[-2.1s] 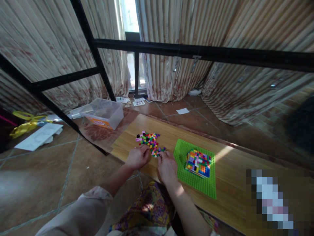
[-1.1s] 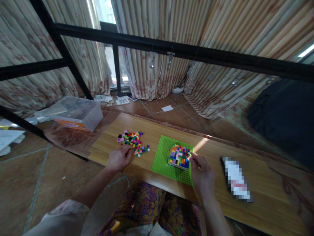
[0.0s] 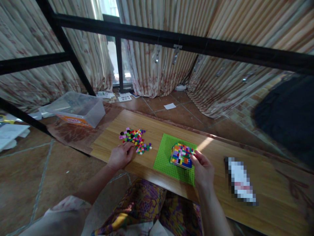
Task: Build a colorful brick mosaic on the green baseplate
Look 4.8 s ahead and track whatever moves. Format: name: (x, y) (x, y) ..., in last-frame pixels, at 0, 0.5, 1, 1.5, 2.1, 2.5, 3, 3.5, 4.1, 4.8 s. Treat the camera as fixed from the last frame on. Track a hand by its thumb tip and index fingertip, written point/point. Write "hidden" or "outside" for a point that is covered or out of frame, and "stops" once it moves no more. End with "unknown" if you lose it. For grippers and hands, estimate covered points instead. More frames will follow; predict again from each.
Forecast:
small white brick: (151, 147) (151, 147) (151, 147) (151, 148) (156, 152) (195, 158) (191, 155) (195, 155) (193, 154) hidden
right hand: (192, 155)/(194, 151) (191, 154)/(194, 150) (198, 155)/(199, 152) (152, 151)/(148, 148) (159, 155)/(153, 152) (195, 161)/(195, 160) (192, 156)/(193, 156) (196, 156)/(195, 155) (193, 154)/(193, 154) (170, 156)/(168, 153)

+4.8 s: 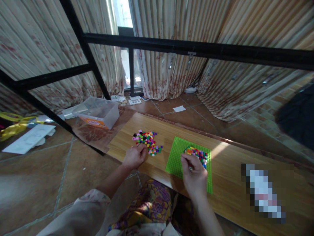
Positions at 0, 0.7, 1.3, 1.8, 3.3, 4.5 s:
small teal brick: hidden (157, 149) (161, 150) hidden (181, 166) (192, 156)
left hand: (145, 150)/(147, 150) (146, 150)/(147, 151) (144, 148)/(146, 147) (148, 151)/(151, 148) (150, 153)/(153, 151) (151, 152)/(153, 150)
right hand: (183, 159)/(181, 156) (159, 151)/(155, 147) (163, 152)/(159, 150) (170, 163)/(164, 160) (183, 167)/(180, 163) (194, 158)/(189, 157)

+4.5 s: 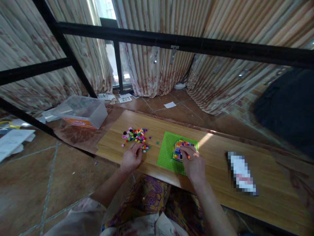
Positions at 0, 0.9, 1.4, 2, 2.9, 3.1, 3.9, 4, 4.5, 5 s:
small green brick: (158, 143) (158, 143) (158, 143) (158, 143) (161, 148) (170, 156) (195, 151) (192, 148) (184, 147) (183, 149)
right hand: (182, 150)/(178, 150) (185, 153)/(181, 151) (185, 154)/(179, 151) (177, 152)/(173, 147) (162, 149)/(156, 149) (170, 161)/(165, 157) (191, 155)/(187, 152) (189, 152)/(186, 150) (183, 150)/(182, 149) (185, 153)/(184, 151)

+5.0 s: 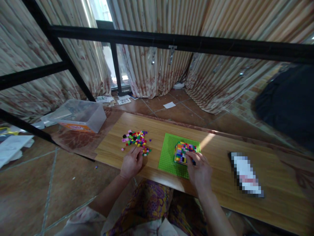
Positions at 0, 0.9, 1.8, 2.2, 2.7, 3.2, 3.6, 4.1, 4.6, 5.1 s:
small dark green brick: (150, 149) (150, 149) (150, 152) (184, 157) (186, 152) (187, 153) (186, 152) (187, 154) (185, 153) hidden
right hand: (187, 156)/(186, 154) (187, 157)/(184, 153) (152, 153)/(149, 154) (184, 160)/(182, 157) (187, 153)/(187, 154) (187, 154)/(187, 154) (188, 155)/(188, 154) (188, 157)/(186, 154) stops

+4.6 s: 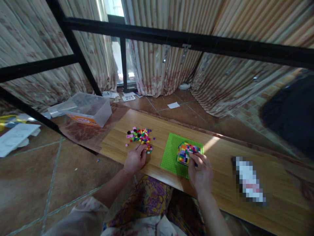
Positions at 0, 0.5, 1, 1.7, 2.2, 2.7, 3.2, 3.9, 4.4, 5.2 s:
small purple brick: (154, 138) (154, 138) (154, 138) (152, 140) (188, 158) (189, 153) (191, 154) (195, 155) (194, 155) hidden
right hand: (191, 159)/(188, 156) (192, 159)/(189, 155) (189, 158)/(188, 153) (155, 139)/(151, 140) (188, 160)/(188, 159) (190, 155)/(190, 155) (192, 155)/(192, 155) (196, 158)/(195, 156) (194, 157)/(193, 156) (193, 158)/(191, 154)

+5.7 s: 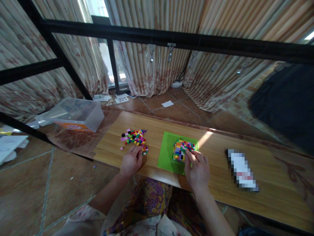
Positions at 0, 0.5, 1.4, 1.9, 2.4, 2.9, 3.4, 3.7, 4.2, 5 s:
small orange brick: hidden hidden (148, 151) (157, 157) (192, 152) (189, 149) (191, 151) (188, 153) (191, 151) (192, 151)
right hand: (187, 156)/(186, 151) (163, 160)/(159, 156) (150, 154)/(149, 153) (159, 160)/(155, 157) (192, 153)/(192, 152) (190, 150)/(187, 151) (191, 154)/(189, 153) (188, 155)/(188, 154) (191, 152)/(190, 153) (190, 148)/(191, 154)

